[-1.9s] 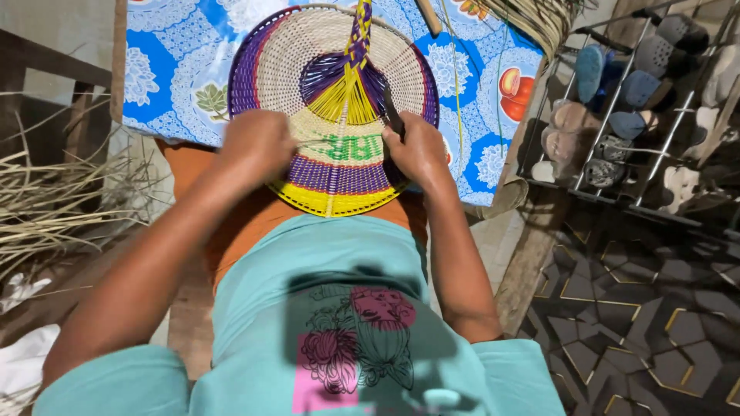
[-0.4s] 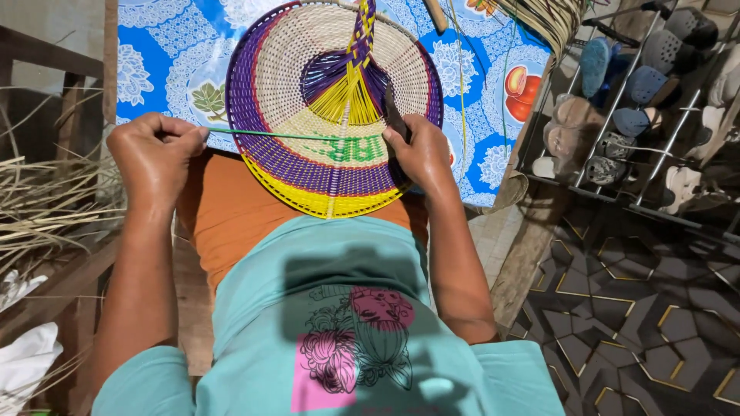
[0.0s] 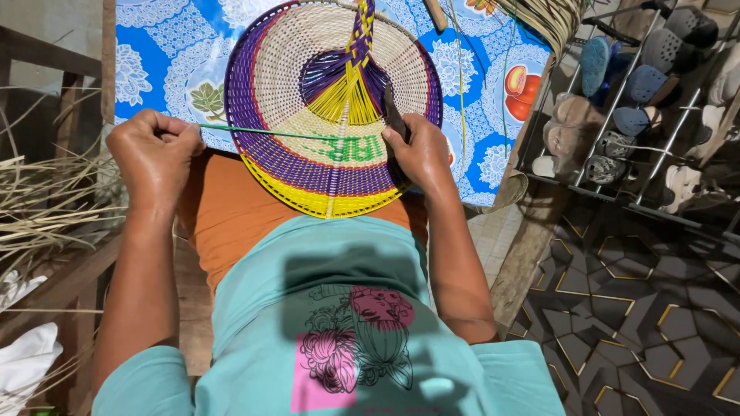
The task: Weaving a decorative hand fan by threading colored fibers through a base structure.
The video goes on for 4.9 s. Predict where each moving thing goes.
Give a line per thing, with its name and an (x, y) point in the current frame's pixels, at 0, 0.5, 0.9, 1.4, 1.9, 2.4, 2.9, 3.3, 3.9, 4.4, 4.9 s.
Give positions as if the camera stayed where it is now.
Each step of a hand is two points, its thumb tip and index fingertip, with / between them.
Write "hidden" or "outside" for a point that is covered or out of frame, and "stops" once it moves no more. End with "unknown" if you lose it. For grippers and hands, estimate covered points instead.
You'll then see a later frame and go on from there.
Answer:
small dark-bladed knife: (394, 117) (395, 117) (394, 116) (377, 157) (372, 159) (371, 159) (402, 158) (430, 145) (411, 125) (409, 126) (427, 114)
green fiber strand: (266, 133) (266, 132) (266, 131) (323, 184) (368, 218) (366, 208) (378, 177) (386, 155) (378, 141) (380, 141) (382, 136)
left hand: (191, 124)/(191, 134) (186, 128)/(190, 136) (186, 127)/(189, 137) (280, 204)/(275, 197) (359, 267)/(357, 262) (388, 296)/(385, 292) (389, 243)/(384, 250) (352, 162)/(350, 161) (337, 148)/(347, 149) (336, 149)/(352, 146) (338, 149)/(352, 145)
right hand: (385, 129)/(399, 139) (386, 128)/(399, 138) (386, 129)/(401, 139) (387, 170)/(376, 154) (384, 169)/(372, 152) (383, 175)/(372, 164) (388, 172)/(397, 138) (400, 154)/(415, 157) (396, 138)/(414, 151) (401, 135)/(412, 149) (403, 132)/(419, 141)

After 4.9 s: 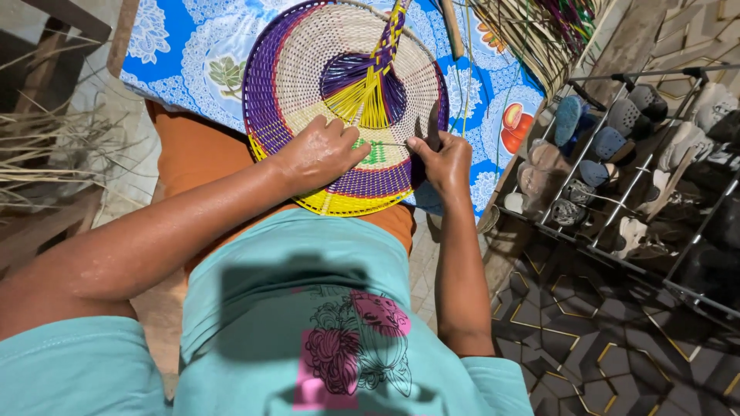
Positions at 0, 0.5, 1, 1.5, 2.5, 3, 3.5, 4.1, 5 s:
small dark-bladed knife: (434, 131) (428, 131) (398, 124) (405, 128) (409, 123) (409, 123) (407, 121) (409, 121) (402, 154)
green fiber strand: (390, 143) (387, 145) (372, 142) (357, 140) (321, 125) (298, 114) (294, 112) (294, 112) (346, 169)
left hand: (348, 148)/(362, 146) (349, 148)/(357, 148) (348, 136)/(357, 131) (320, 143)/(308, 138) (268, 122)/(257, 119) (235, 98)/(219, 103) (223, 93)/(214, 98) (222, 92)/(212, 97) (289, 167)/(292, 161)
right hand: (408, 143)/(421, 154) (409, 145)/(422, 156) (380, 144)/(396, 150) (393, 144)/(403, 146) (401, 138)/(409, 134) (401, 131)/(408, 138) (399, 132)/(409, 142) (400, 132)/(411, 144) (408, 161)/(399, 145)

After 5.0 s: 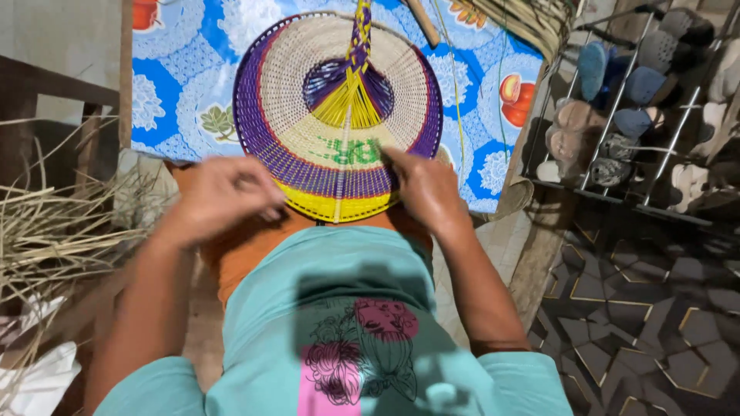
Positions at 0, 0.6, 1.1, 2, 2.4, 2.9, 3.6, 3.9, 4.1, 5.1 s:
small dark-bladed knife: (387, 162) (376, 166) (374, 168) (381, 195) (386, 187) (527, 179) (474, 153) (428, 129) (424, 129) (426, 116)
green fiber strand: (330, 191) (366, 221) (368, 214) (369, 210) (364, 198) (440, 178) (394, 154) (377, 146) (384, 147) (387, 145)
left hand: (275, 201)/(277, 195) (349, 265)/(345, 259) (382, 294)/(375, 291) (377, 227)/(370, 225) (363, 203)/(361, 207) (350, 193)/(320, 223) (339, 176)/(340, 175) (328, 154)/(336, 148) (342, 162)/(352, 155) (341, 160)/(362, 149)
right hand: (393, 167)/(383, 153) (391, 174)/(375, 161) (386, 184)/(376, 174) (361, 219)/(370, 195) (361, 203)/(374, 212) (491, 181)/(499, 175) (444, 156)/(469, 162) (410, 144)/(431, 149) (410, 146)/(428, 153) (415, 140)/(430, 142)

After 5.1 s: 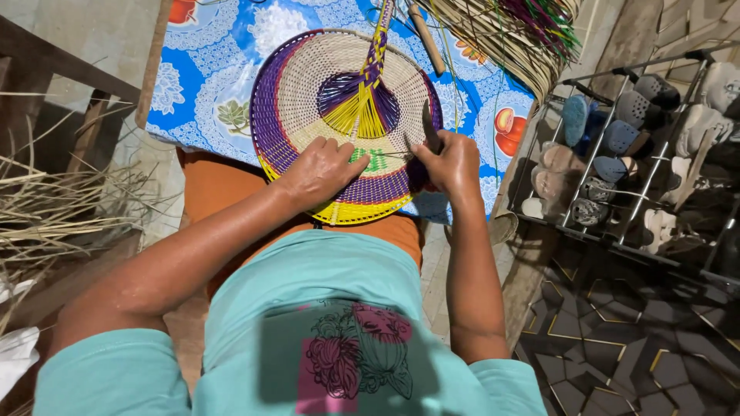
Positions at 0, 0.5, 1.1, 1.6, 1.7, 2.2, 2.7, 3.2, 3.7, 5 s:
small dark-bladed knife: (430, 131) (423, 135) (420, 136) (403, 136) stops
green fiber strand: (391, 154) (385, 155) (382, 154) (375, 153) (364, 154) (372, 158) (331, 157) (302, 149) (298, 147) (297, 146)
left hand: (346, 162)/(366, 154) (344, 162)/(363, 156) (353, 162)/(356, 147) (352, 163)/(343, 162) (334, 166)/(326, 162) (346, 161)/(344, 160) (281, 161)/(275, 157) (243, 145)/(235, 142) (230, 143)/(230, 143) (230, 140)/(230, 140)
right hand: (418, 152)/(431, 155) (407, 154)/(417, 159) (401, 155)/(416, 155) (396, 152)/(401, 153) (396, 151)/(402, 153) (397, 154)/(403, 156) (396, 154)/(400, 155) (394, 153)/(399, 154) (395, 154)/(400, 153) (393, 146)/(396, 151)

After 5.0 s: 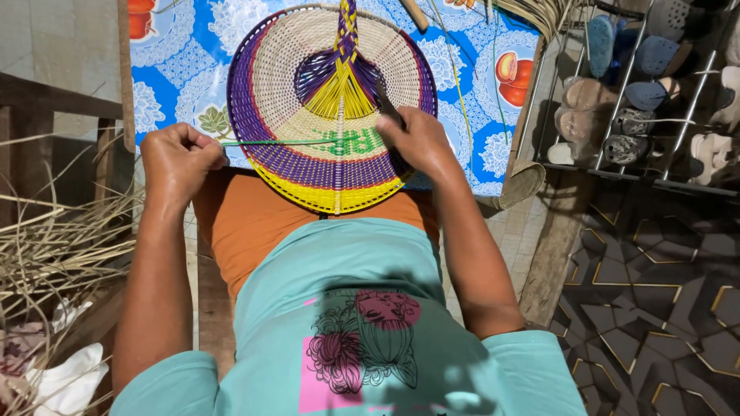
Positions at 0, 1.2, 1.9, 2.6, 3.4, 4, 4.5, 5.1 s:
small dark-bladed knife: (390, 111) (370, 153) (385, 161) (402, 112) (410, 108) (412, 104) (388, 110) (392, 108)
green fiber strand: (281, 142) (367, 195) (369, 179) (376, 133) (375, 134) (378, 133) (443, 107) (348, 145)
left hand: (213, 151)/(213, 151) (384, 265)/(381, 260) (368, 180)/(364, 184) (338, 147)/(352, 139) (339, 148)/(352, 139) (344, 150)/(347, 141) (343, 142)/(345, 144) (325, 168)/(321, 157)
right hand: (379, 124)/(386, 128) (386, 162)/(375, 163) (373, 180)/(378, 180) (396, 128)/(410, 135) (397, 128)/(406, 135) (400, 131)/(415, 129) (377, 138)/(388, 132) (378, 137)/(390, 133)

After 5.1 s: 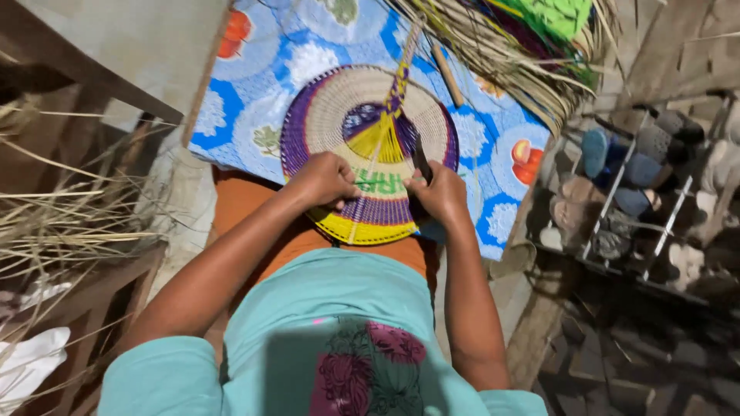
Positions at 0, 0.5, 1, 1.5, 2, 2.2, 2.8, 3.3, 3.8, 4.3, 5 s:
small dark-bladed knife: (422, 162) (425, 166) (424, 166) (424, 166) (424, 165) (424, 165) (423, 165) (420, 167) (399, 195) (396, 195) (423, 206)
green fiber strand: (379, 184) (347, 179) (327, 172) (324, 171) (324, 172) (323, 171) (323, 172) (326, 167) (374, 232) (388, 236) hidden
left hand: (355, 198)/(352, 188) (317, 184)/(313, 182) (281, 169)/(273, 165) (274, 165)/(269, 166) (272, 164)/(267, 164) (271, 164)/(267, 163) (271, 164)/(267, 163) (274, 166)/(274, 164) (368, 263)/(371, 256) (385, 276)/(385, 269) (405, 276)/(402, 277)
right hand: (405, 183)/(416, 182) (412, 181)/(416, 178) (412, 181)/(417, 180) (413, 180)/(416, 180) (413, 180)/(417, 180) (413, 181)/(416, 179) (413, 180)/(416, 179) (425, 168)/(415, 177) (410, 201)/(396, 190) (408, 199)/(395, 191) (402, 216)/(413, 203)

